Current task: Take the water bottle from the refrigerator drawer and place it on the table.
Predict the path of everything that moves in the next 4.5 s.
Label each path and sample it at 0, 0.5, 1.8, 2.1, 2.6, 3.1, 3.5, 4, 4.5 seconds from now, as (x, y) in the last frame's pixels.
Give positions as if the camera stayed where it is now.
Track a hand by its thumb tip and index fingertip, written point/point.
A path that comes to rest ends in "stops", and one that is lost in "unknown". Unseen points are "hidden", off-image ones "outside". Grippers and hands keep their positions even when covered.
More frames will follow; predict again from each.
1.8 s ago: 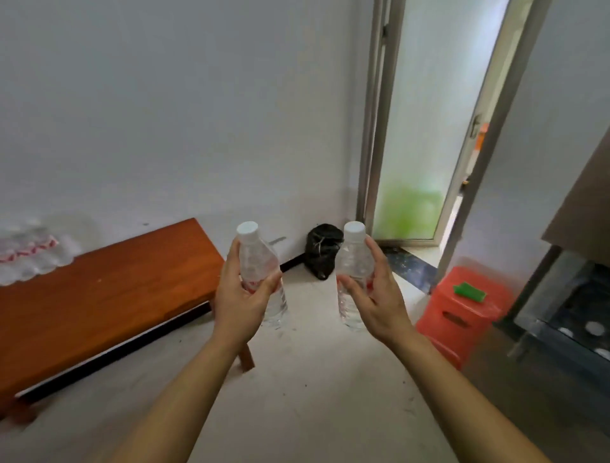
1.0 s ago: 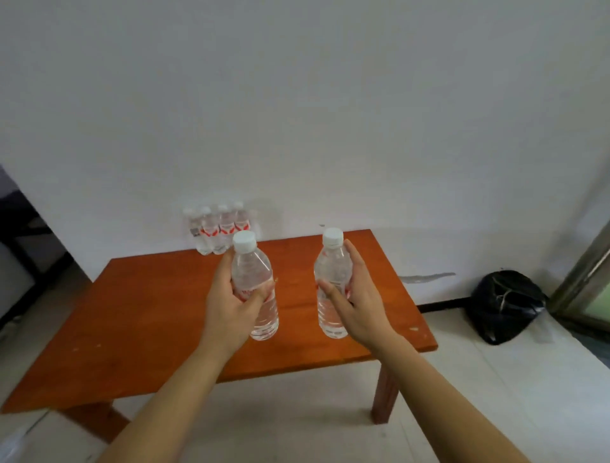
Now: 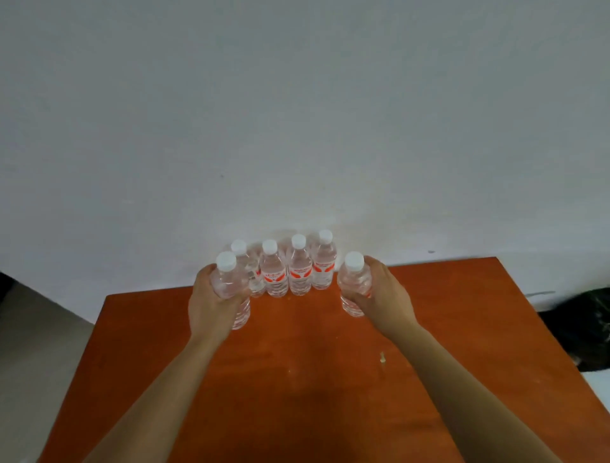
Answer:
clear water bottle with white cap: (232, 289) (221, 265) hidden hidden hidden hidden hidden hidden hidden
clear water bottle with white cap: (355, 284) (339, 247) (564, 433) hidden hidden hidden hidden hidden hidden
left hand: (251, 288)/(217, 264) (233, 267)/(213, 246) outside unknown
right hand: (342, 291)/(361, 258) (344, 263)/(360, 237) unknown

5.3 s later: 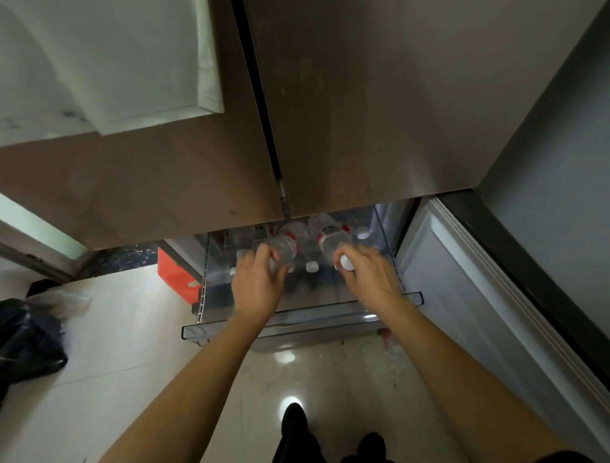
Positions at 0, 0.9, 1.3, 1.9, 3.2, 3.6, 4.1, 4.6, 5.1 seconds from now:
clear water bottle with white cap: (283, 247) (272, 281) (274, 275) (228, 286) hidden hidden hidden hidden hidden
clear water bottle with white cap: (333, 240) (318, 276) (320, 274) (270, 273) hidden hidden hidden hidden hidden
left hand: (291, 268)/(274, 260) (280, 272)/(266, 260) (285, 289)/(264, 263) (249, 299)/(213, 262) unknown
right hand: (338, 269)/(338, 262) (309, 285)/(321, 249) (308, 285)/(328, 248) (266, 292)/(264, 240) unknown

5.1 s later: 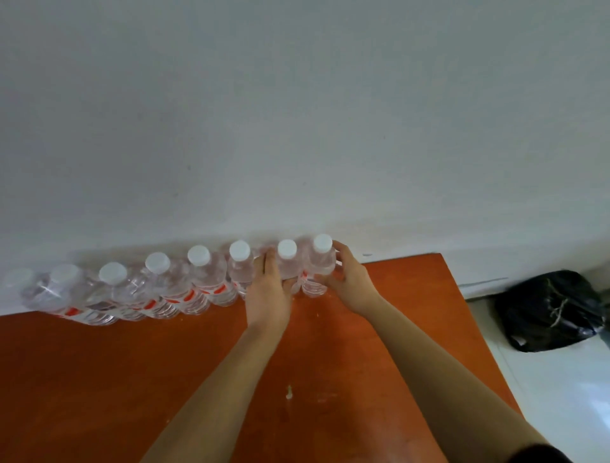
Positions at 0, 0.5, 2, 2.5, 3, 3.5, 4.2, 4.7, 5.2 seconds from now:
left hand: (294, 278)/(274, 246) (294, 256)/(269, 227) unknown
right hand: (319, 279)/(328, 245) (348, 261)/(360, 225) unknown

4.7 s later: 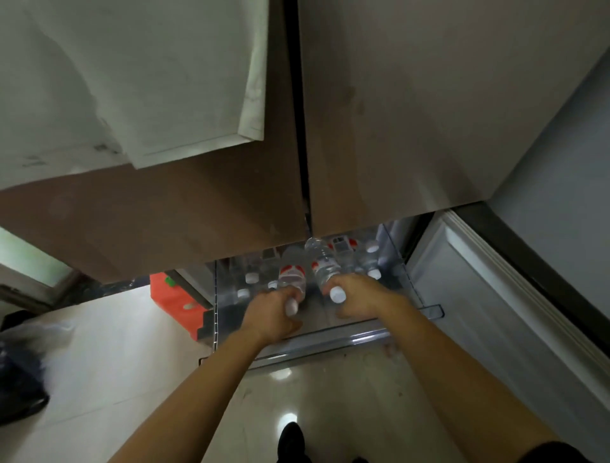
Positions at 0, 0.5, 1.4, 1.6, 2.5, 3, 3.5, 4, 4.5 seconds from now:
clear water bottle with white cap: (292, 282) (290, 302) (220, 333) (127, 414) hidden hidden hidden hidden hidden
clear water bottle with white cap: (325, 268) (341, 297) (303, 298) (227, 348) hidden hidden hidden hidden hidden
left hand: (298, 322)/(297, 296) (299, 292)/(286, 279) (219, 320)/(205, 301) (125, 401)/(101, 375) unknown
right hand: (339, 314)/(325, 293) (338, 309)/(335, 274) (293, 323)/(308, 273) (220, 381)/(219, 328) unknown

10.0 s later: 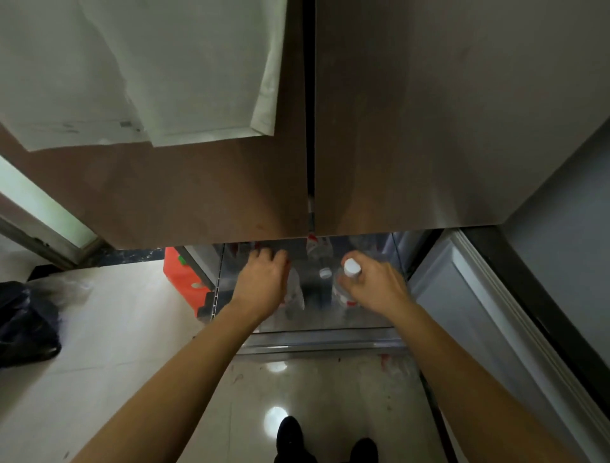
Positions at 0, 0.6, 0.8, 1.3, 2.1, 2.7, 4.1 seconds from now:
clear water bottle with white cap: (288, 287) (285, 288) (281, 288) (229, 320) hidden hidden hidden
clear water bottle with white cap: (347, 284) (348, 288) (350, 287) (330, 304) hidden hidden hidden
left hand: (283, 270)/(280, 257) (305, 301)/(279, 272) (300, 298)/(271, 273) (264, 329)/(205, 302) unknown
right hand: (339, 273)/(344, 264) (331, 302)/(355, 268) (335, 300)/(358, 267) (310, 317)/(336, 261) unknown

